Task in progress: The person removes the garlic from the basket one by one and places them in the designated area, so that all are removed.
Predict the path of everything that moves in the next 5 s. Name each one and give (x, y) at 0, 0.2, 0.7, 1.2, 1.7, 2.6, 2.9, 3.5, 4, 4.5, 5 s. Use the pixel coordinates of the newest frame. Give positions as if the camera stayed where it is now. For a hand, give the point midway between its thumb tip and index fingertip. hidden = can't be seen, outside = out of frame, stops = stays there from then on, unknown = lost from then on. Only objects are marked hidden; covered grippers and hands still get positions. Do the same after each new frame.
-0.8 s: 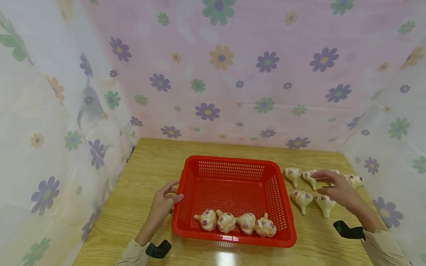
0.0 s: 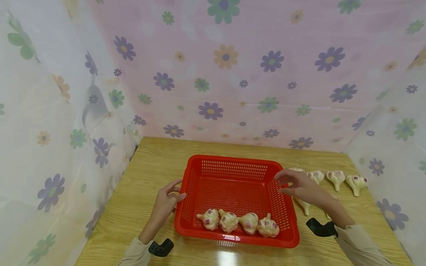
white garlic bulb with purple marks: (268, 227) (268, 227) (268, 227) (268, 227) (268, 228) (264, 223) (261, 214) (267, 192) (279, 185) (295, 182) (313, 182)
right hand: (281, 186) (274, 192) (269, 207) (270, 222) (273, 226) (267, 227) (262, 217) (269, 192) (283, 183) (300, 179) (319, 179)

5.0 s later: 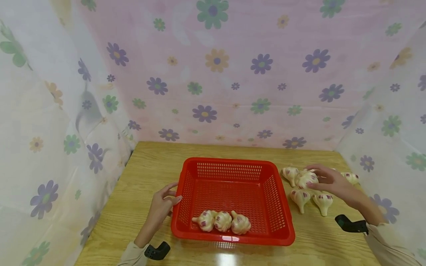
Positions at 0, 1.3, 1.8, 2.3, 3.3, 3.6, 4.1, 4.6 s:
white garlic bulb with purple marks: (306, 180) (344, 192) (345, 197) (345, 201) (341, 201) stops
right hand: (312, 177) (347, 185) (351, 192) (352, 194) (350, 193) (351, 192) (339, 185) (311, 176)

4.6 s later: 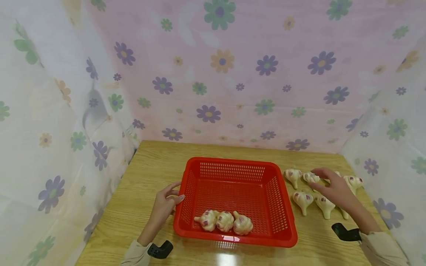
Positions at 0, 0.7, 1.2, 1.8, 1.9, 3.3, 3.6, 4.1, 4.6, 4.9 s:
white garlic bulb with purple marks: (243, 225) (243, 225) (243, 225) (243, 225) (243, 225) (250, 225) (249, 224) (248, 218) (256, 205) (262, 197)
right hand: (314, 178) (275, 191) (260, 203) (247, 217) (245, 220) (254, 226) (256, 226) (252, 221) (258, 206) (264, 197)

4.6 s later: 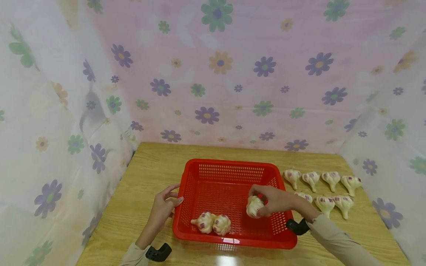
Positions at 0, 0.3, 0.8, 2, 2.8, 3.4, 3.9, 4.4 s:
white garlic bulb with purple marks: (255, 207) (261, 198) (267, 191) (301, 186) (325, 188) (342, 190) (353, 192) (365, 196)
right hand: (257, 208) (263, 198) (270, 189) (306, 183) (331, 183) (348, 185) (361, 187) (373, 189)

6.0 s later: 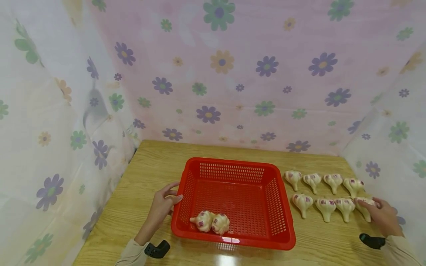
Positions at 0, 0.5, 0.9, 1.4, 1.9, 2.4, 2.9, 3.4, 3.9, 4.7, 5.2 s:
right hand: (375, 200) (374, 200) (371, 200) (375, 199) (349, 182) (305, 176) (267, 190) (240, 208) (225, 224) stops

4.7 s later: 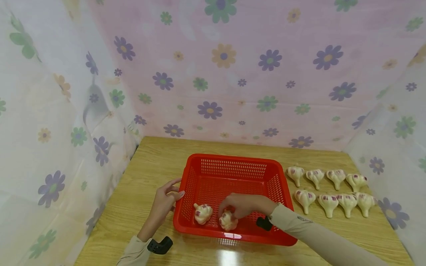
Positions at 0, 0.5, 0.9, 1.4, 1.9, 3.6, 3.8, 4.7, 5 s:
white garlic bulb with purple marks: (228, 219) (228, 219) (228, 220) (229, 213) (240, 198) (299, 183) (302, 186) (313, 211) (313, 218)
right hand: (230, 220) (230, 221) (233, 222) (232, 216) (242, 200) (305, 178) (308, 182) (320, 205) (321, 210)

